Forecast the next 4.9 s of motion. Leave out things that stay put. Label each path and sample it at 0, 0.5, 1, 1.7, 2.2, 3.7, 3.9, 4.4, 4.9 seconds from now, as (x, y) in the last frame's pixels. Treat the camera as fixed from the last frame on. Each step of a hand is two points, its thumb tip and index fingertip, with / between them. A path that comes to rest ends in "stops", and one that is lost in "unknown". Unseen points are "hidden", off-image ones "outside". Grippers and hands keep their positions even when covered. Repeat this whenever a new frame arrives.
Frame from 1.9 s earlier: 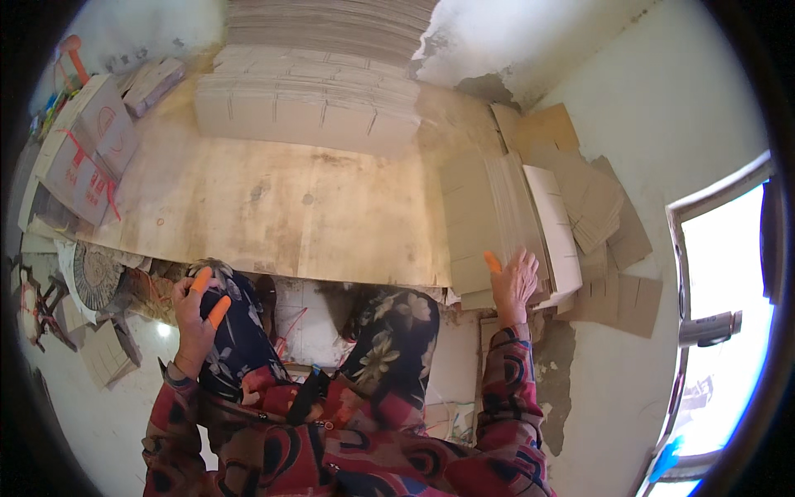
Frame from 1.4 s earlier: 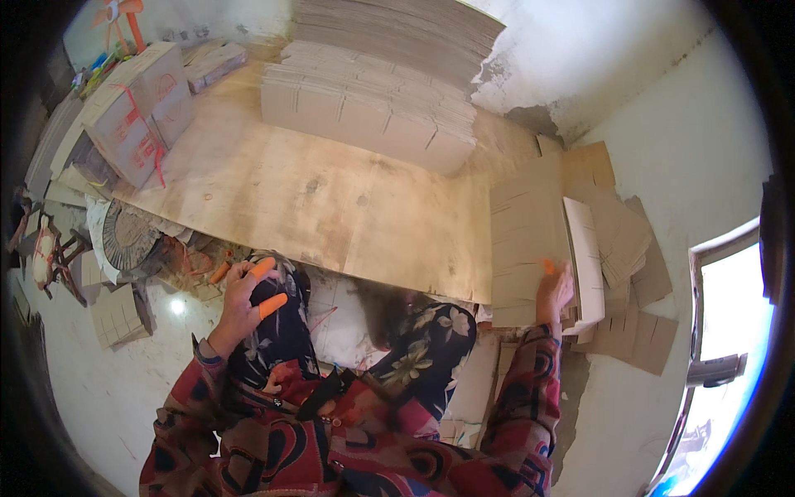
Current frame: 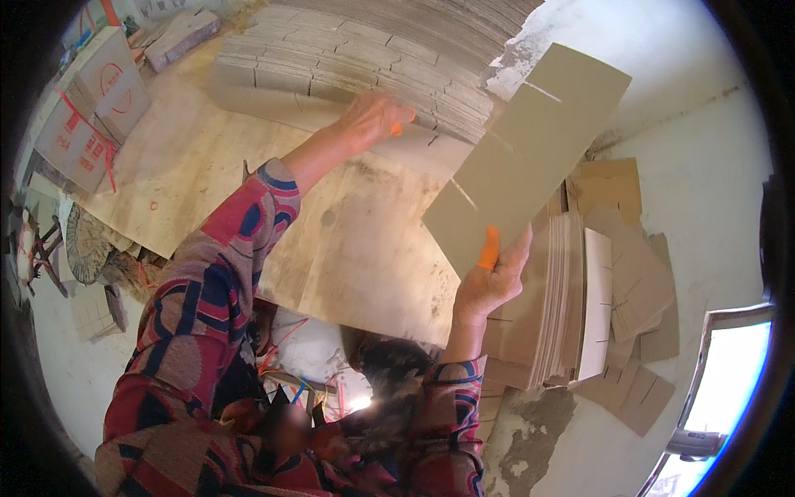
short slotted cardboard strip: (527, 159) (511, 151) (487, 153) (493, 154) (483, 146) (465, 160) (465, 165) (459, 175) (459, 235)
long slotted cardboard strip: (335, 122) (311, 150) (309, 158) (340, 223) (355, 227) (351, 248) (353, 249) (353, 260) (345, 295)
long slotted cardboard strip: hidden hidden hidden hidden (326, 109) (360, 199) (363, 201) (360, 209) (353, 246)
long slotted cardboard strip: hidden hidden hidden hidden hidden (326, 99) (328, 105) (351, 125) (355, 158)
left hand: (391, 129)/(395, 125) (405, 178)/(404, 177) (417, 200)/(418, 198) (397, 140)/(408, 106) (394, 116)/(403, 110) (390, 122)/(401, 102) (392, 116)/(400, 105) (410, 119)/(406, 116) (424, 171)/(415, 164)
right hand: (495, 230)/(528, 218) (478, 226)/(516, 212) (465, 224)/(495, 205) (450, 244)/(486, 214) (448, 244)/(486, 211) (437, 273)/(463, 227) (441, 277)/(466, 231) (441, 290)/(461, 241) (464, 336)/(476, 287)

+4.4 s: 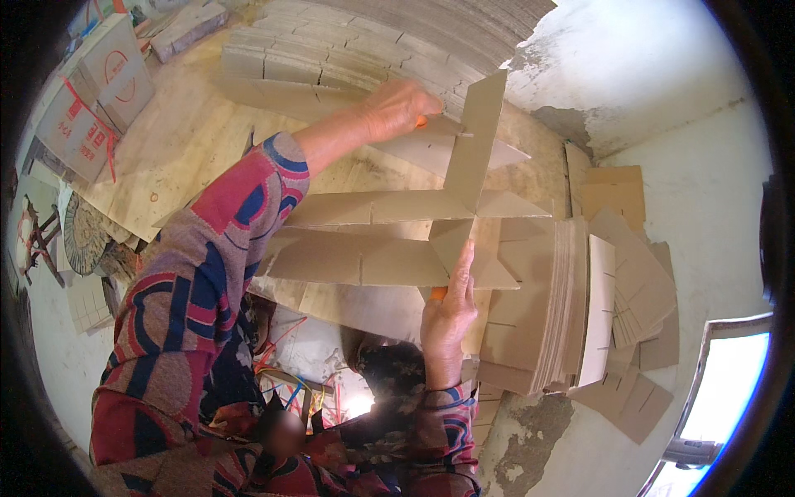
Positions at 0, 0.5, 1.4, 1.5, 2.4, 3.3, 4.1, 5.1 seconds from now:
short slotted cardboard strip: (470, 176) (468, 236) (444, 279) (445, 282) hidden (432, 210) (456, 286) hidden
long slotted cardboard strip: (358, 260) (348, 295) (331, 284) (333, 287) (280, 272) (279, 272) (327, 296) (298, 272)
long slotted cardboard strip: (366, 207) (359, 244) (329, 227) (331, 226) (296, 213) (297, 210) (328, 246) (267, 220)
long slotted cardboard strip: (360, 121) (364, 155) (329, 182) (327, 182) (284, 168) (286, 165) (320, 199) (258, 175)
short slotted cardboard strip: hidden (523, 310) (532, 284) (539, 288) (433, 247) (382, 236) (389, 272) hidden
short slotted cardboard strip: hidden hidden hidden hidden hidden (518, 284) (518, 288) (328, 233)
left hand: (421, 117)/(417, 114) (434, 171)/(425, 163) (319, 278)/(314, 268) (328, 283)/(317, 274) (344, 283)/(344, 283) (349, 283)/(347, 284) (291, 299)/(282, 268) (291, 271)/(291, 269)
right hand: (447, 293)/(469, 243) (468, 340)/(483, 290) (541, 304)/(555, 309) (555, 304)/(560, 314) (471, 295)/(513, 240) (437, 274)/(429, 226) (532, 311)/(551, 306) (383, 288)/(400, 215)

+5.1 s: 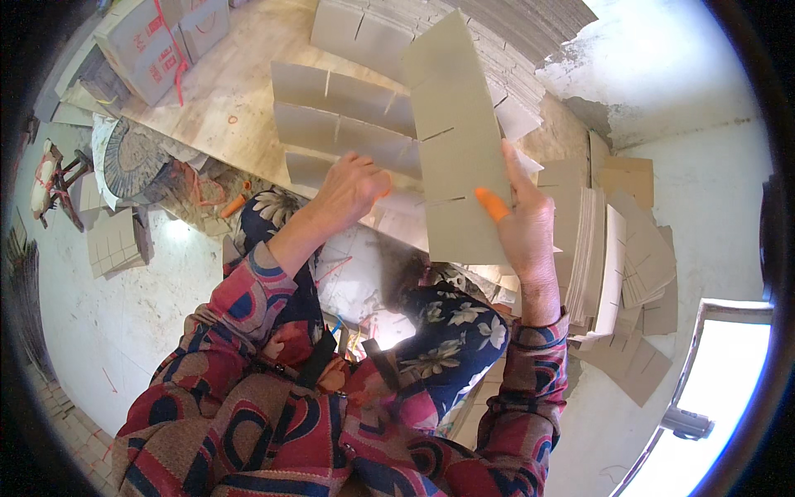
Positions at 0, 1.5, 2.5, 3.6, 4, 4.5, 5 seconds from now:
short slotted cardboard strip: hidden (508, 178) (505, 204) hidden hidden (509, 179) hidden
long slotted cardboard strip: (388, 193) (394, 194) (428, 206) (367, 190) (388, 195) (415, 202) (400, 185)
long slotted cardboard strip: (370, 143) (383, 139) (431, 165) (341, 128) (328, 121) (399, 148) (389, 136)
long slotted cardboard strip: (370, 104) (372, 98) (429, 124) (327, 85) (312, 79) (376, 98) (372, 90)
short slotted cardboard strip: hidden (466, 153) (476, 190) hidden hidden (458, 168) (454, 148)
short slotted cardboard strip: (460, 143) (418, 138) (415, 166) hidden hidden (410, 141) (411, 149)
short slotted cardboard strip: (559, 230) (559, 230) (550, 237) (380, 108) (355, 111) (336, 144) (342, 147)
left hand: (382, 190)/(383, 188) (386, 192)/(385, 194) (369, 192)/(379, 159) (338, 177)/(336, 166) (344, 173)/(342, 165) (347, 170)/(350, 162) (246, 135)/(236, 115)
right hand: (481, 196)/(504, 141) (445, 189)/(448, 145) (557, 264)/(571, 262) (438, 171)/(455, 126) (416, 157)/(423, 114) (381, 176)/(375, 137) (456, 166)/(470, 146)

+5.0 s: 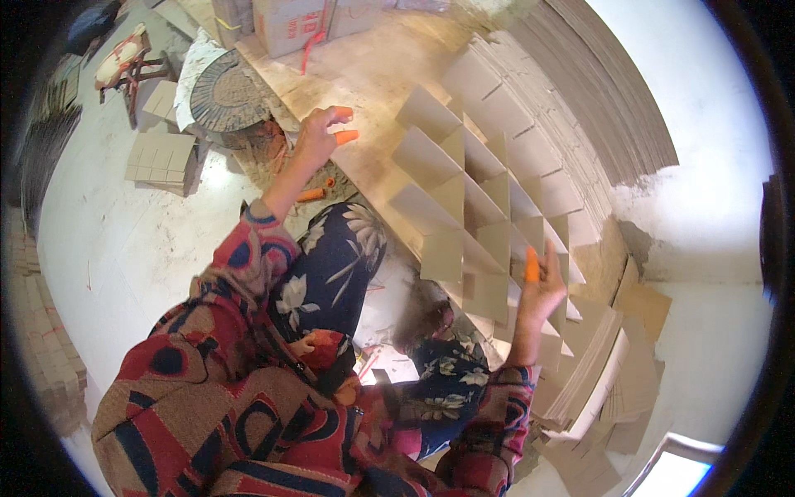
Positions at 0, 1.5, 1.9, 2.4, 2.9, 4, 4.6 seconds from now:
short slotted cardboard strip: hidden (556, 275) (522, 263) hidden hidden hidden hidden
long slotted cardboard strip: (470, 248) (473, 258) (465, 255) (460, 222) (323, 135) (328, 84) (328, 84)
long slotted cardboard strip: (482, 155) (480, 160) (462, 157) hidden hidden hidden hidden
short slotted cardboard strip: (528, 236) (523, 257) (510, 261) hidden hidden hidden hidden
short slotted cardboard strip: (492, 221) (489, 230) (482, 236) hidden hidden hidden hidden
short slotted cardboard strip: (574, 354) (574, 354) (574, 354) (574, 354) (574, 354) (571, 353) (630, 269)
left hand: (357, 139)/(355, 115) (298, 170)/(300, 156) (383, 175)/(408, 144) (461, 201)/(464, 192) (377, 153)/(402, 127) (431, 197)/(445, 176) (555, 191)/(571, 178)
right hand: (527, 255)/(544, 242) (575, 265)/(590, 255) (545, 235)/(561, 228) (498, 270)/(509, 266) (555, 298)/(573, 281) (566, 384)/(574, 389) (588, 294)/(609, 297)

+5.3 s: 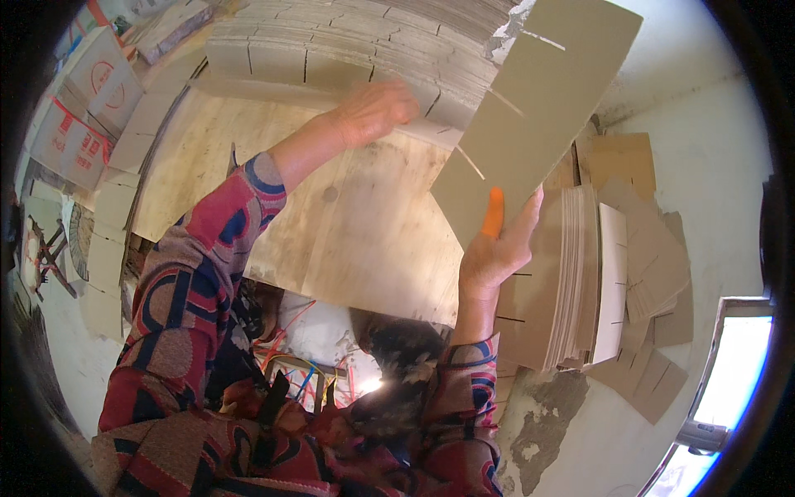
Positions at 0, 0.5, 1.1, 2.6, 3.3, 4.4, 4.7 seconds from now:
short slotted cardboard strip: (534, 114) (505, 113) (500, 122) (480, 118) (472, 132) (476, 131) (465, 151)
long slotted cardboard strip: (325, 93) (299, 128) (341, 208) (359, 207) (346, 219) (360, 233) (360, 244)
long slotted cardboard strip: hidden (318, 81) (318, 81) (332, 103) (351, 169) (365, 178) (360, 192)
long slotted cardboard strip: hidden hidden hidden hidden (325, 90) (337, 86) (344, 88)
left hand: (398, 119)/(399, 117) (416, 169)/(422, 162) (382, 115)/(392, 75) (408, 107)/(413, 106) (389, 90)/(393, 49) (406, 80)/(406, 81) (414, 86)/(410, 84)
right hand: (498, 196)/(543, 181) (480, 196)/(519, 171) (466, 213)/(508, 174) (459, 218)/(497, 169) (452, 242)/(482, 189) (456, 260)/(483, 202) (455, 270)/(478, 212)

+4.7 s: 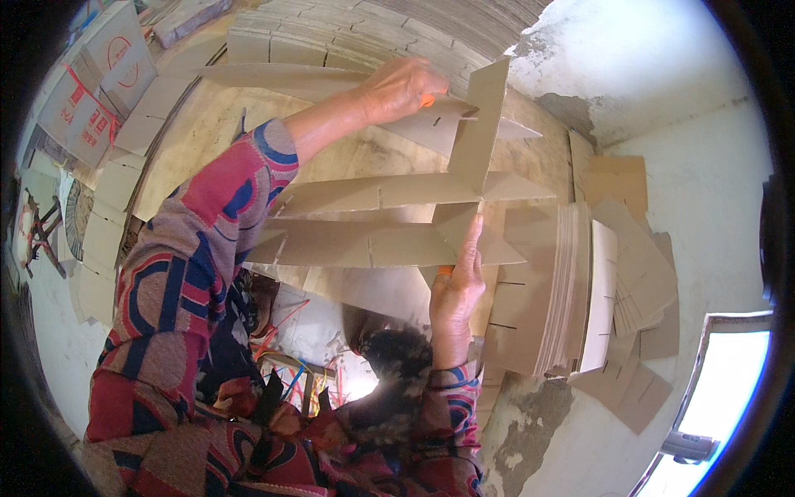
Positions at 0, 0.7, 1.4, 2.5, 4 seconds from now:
short slotted cardboard strip: (472, 162) (447, 206) (435, 214) (444, 244) hidden
long slotted cardboard strip: (366, 244) (352, 276) (348, 281) (351, 273) (287, 260)
long slotted cardboard strip: (373, 193) (361, 228) (351, 235) (348, 214) (348, 214)
long slotted cardboard strip: (360, 92) (329, 145) (318, 153) (277, 147) (277, 147)
short slotted cardboard strip: (519, 288) (519, 288) (519, 288) (517, 276) (432, 205)
left hand: (427, 96)/(424, 95) (400, 152)/(398, 145) (390, 158)/(389, 150) (284, 202)/(290, 190) (333, 265)/(325, 260)
right hand: (455, 274)/(480, 219) (450, 306)/(465, 247) (441, 297)/(460, 247) (530, 309)/(548, 305) (456, 246)/(478, 194)

